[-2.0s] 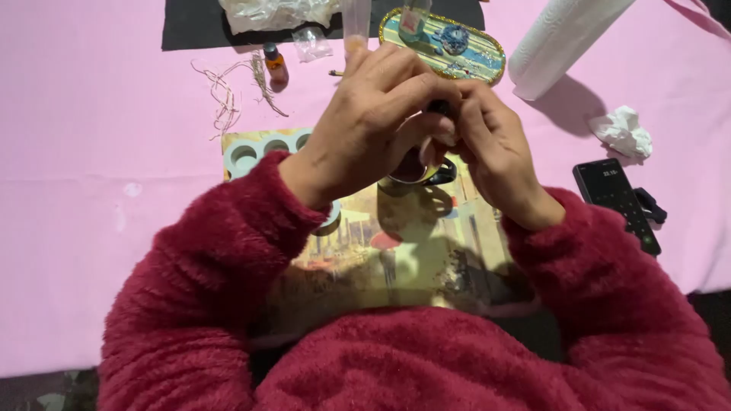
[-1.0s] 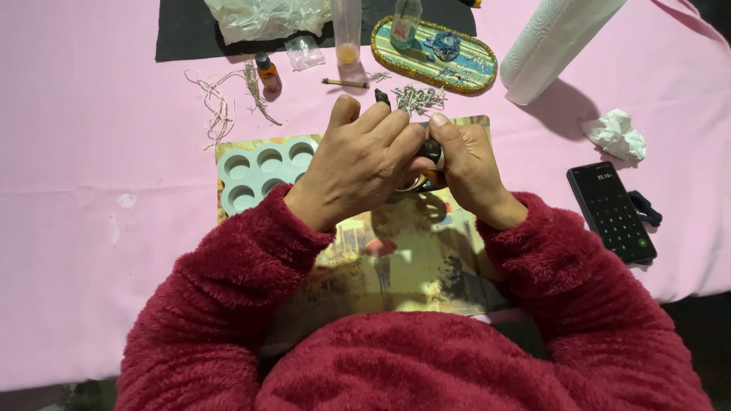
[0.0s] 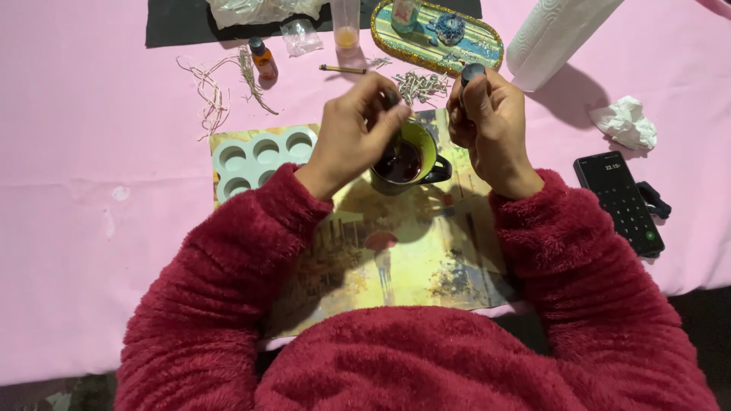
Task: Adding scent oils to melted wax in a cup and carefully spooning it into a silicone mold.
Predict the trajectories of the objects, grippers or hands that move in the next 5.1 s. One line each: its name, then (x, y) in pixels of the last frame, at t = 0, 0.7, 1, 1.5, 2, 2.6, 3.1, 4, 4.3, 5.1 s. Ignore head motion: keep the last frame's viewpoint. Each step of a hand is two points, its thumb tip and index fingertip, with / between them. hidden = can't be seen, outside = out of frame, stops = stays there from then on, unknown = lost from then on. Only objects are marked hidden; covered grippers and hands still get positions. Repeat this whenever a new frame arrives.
amber scent oil bottle: (471, 97) (470, 98) (468, 98) (466, 98) (466, 98) (467, 99) (466, 98) (464, 97) (464, 100) (444, 129)
black bottle cap: (473, 74) (472, 74) (471, 75) (469, 76) (468, 76) (469, 77) (467, 78) (464, 76) (464, 80) (423, 115)
left hand: (407, 109)/(399, 105) (413, 134)/(406, 123) (419, 139)/(418, 120) (417, 137)/(413, 127) (411, 127)/(406, 119) (405, 109)/(401, 105) (425, 142)/(427, 130) (436, 182)/(449, 166) (404, 112)/(400, 112) (395, 101)/(387, 80)
right hand: (482, 85)/(460, 107) (484, 86)/(459, 109) (482, 86)/(457, 110) (478, 84)/(456, 108) (478, 85)/(455, 108) (476, 85)/(459, 110) (476, 85)/(456, 109) (473, 83)/(456, 107) (483, 87)/(456, 110) (445, 103)/(427, 116)

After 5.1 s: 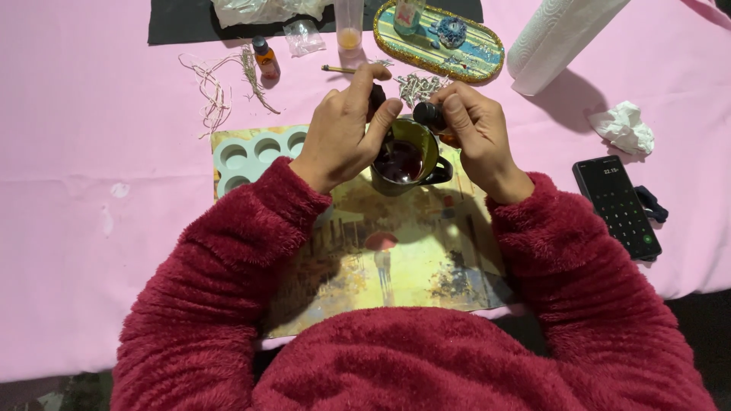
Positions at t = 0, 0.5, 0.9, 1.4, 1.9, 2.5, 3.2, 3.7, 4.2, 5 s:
amber scent oil bottle: (445, 128) (445, 154) (432, 177) (430, 152) (428, 144) (431, 130) (427, 135) (430, 135) stops
black bottle cap: (425, 113) (438, 148) (423, 176) (413, 148) (411, 141) (378, 99) stops
black-handled spoon: (384, 120) (388, 138) stops
left hand: (397, 99)/(389, 78) (435, 144)/(432, 121) (431, 166)/(395, 167) (430, 162)/(396, 142) (429, 157)/(390, 141) (392, 102)/(376, 109) (392, 99)/(374, 104) (388, 101)/(373, 107) stops
right hand: (447, 101)/(429, 114) (451, 117)/(441, 161) (428, 132)/(405, 179) (432, 120)/(416, 157) (429, 116)/(417, 148) (441, 108)/(431, 132) (412, 157)/(416, 125) (409, 144)/(420, 114) stops

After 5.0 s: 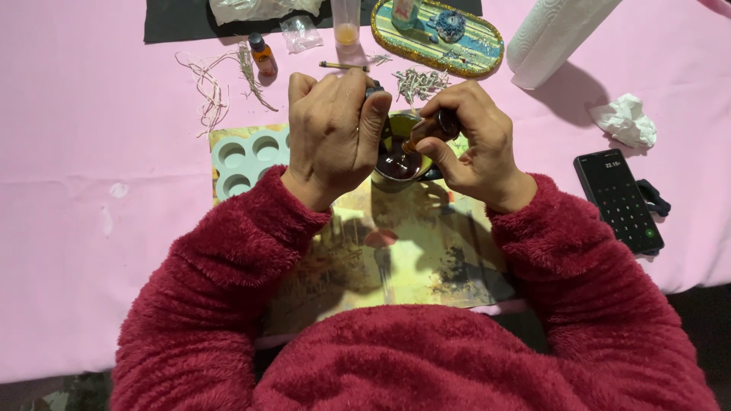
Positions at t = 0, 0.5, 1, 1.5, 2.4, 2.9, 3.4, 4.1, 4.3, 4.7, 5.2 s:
right hand: (412, 141)/(424, 111) (413, 140)/(425, 111) (414, 139)/(426, 109) (426, 121)/(428, 104) (428, 119)/(430, 103) (426, 120)/(428, 103) (430, 112)/(430, 101) (448, 120)/(436, 96) (443, 140)/(434, 115) (441, 143)/(434, 121) (449, 88)/(434, 117)

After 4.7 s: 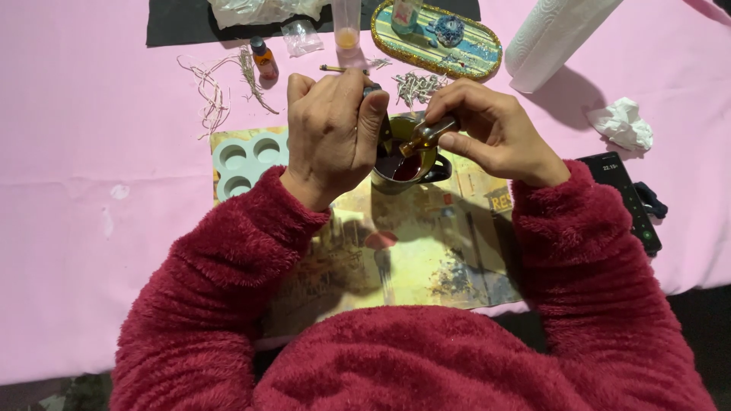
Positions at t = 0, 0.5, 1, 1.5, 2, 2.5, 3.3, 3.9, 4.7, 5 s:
amber scent oil bottle: (431, 134) (437, 126) (432, 115) (430, 114) (427, 124) (432, 137) (432, 146) (342, 73) (302, 62) (298, 59)
black bottle cap: (371, 90) (376, 91) (375, 93) (397, 114) (409, 117) (411, 131) (415, 137) (329, 44) (298, 44) (293, 44)
black-handled spoon: (385, 129) (385, 129) (385, 129) (385, 129) (385, 129) (385, 129) (385, 129) (385, 129) (385, 129) (382, 111)
left hand: (387, 91)/(374, 100) (390, 92)/(376, 103) (380, 105)/(382, 94) (397, 132)/(400, 108) (402, 133)/(421, 109) (436, 164)/(420, 78) (426, 167)/(419, 82) (358, 59)/(329, 4) (303, 56)/(297, 26) (305, 57)/(292, 19)
right hand: (440, 145)/(433, 123) (447, 91)/(432, 119) (451, 102)/(433, 99) (448, 116)/(442, 93) (452, 110)/(432, 111) (449, 121)/(423, 134) (450, 125)/(415, 129) (484, 82)/(457, 95) (435, 94)/(430, 86) (374, 115)/(376, 100)

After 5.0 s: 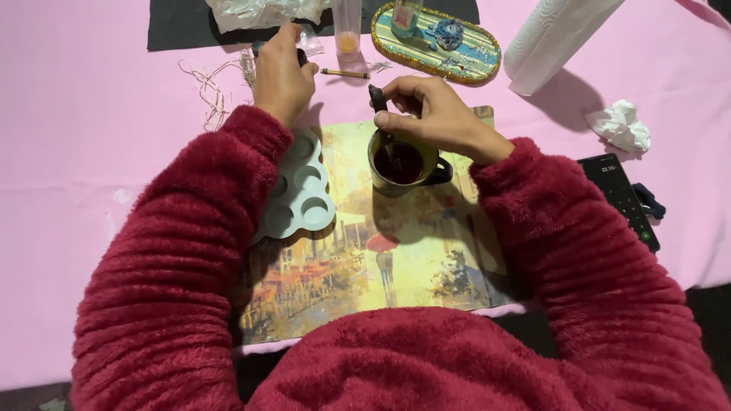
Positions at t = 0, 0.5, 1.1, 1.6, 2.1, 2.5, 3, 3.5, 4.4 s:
black-handled spoon: (383, 116) (418, 133) (419, 134) (430, 134) (423, 131) (430, 123) (446, 114) (430, 138) (431, 128)
left hand: (312, 67)/(300, 31) (397, 238)/(398, 229) (424, 286)/(433, 253) stops
right hand: (377, 121)/(379, 108) (413, 138)/(413, 128) (418, 140)/(413, 135) (422, 128)/(420, 129) (422, 128)/(420, 124) (433, 111)/(436, 118) (472, 84)/(464, 96) (420, 130)/(418, 129) (437, 102)/(434, 115)

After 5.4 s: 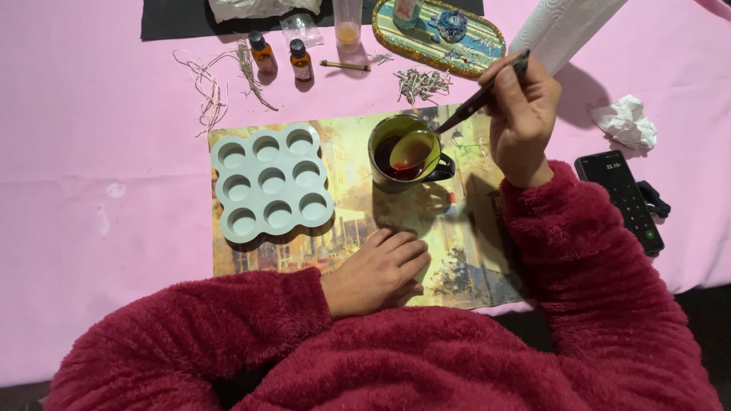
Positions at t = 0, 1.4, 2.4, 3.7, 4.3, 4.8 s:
black-handled spoon: (464, 112) (434, 124) stops
black mug with green interior: (403, 152) (403, 152) (439, 176) (373, 235) (292, 223) (290, 172)
pale green silicone mold: (272, 182) (272, 182) (324, 173) (372, 159) stops
left hand: (422, 291)/(428, 252) (388, 233)/(365, 225) (341, 184)/(305, 150) (357, 308)/(331, 186) (335, 266)/(269, 184) (297, 218)/(264, 110)
right hand: (500, 73)/(485, 83) (453, 154)/(446, 152) (475, 162)/(470, 182) (418, 229)/(407, 246) (346, 225)/(341, 240) (334, 213)/(326, 224)

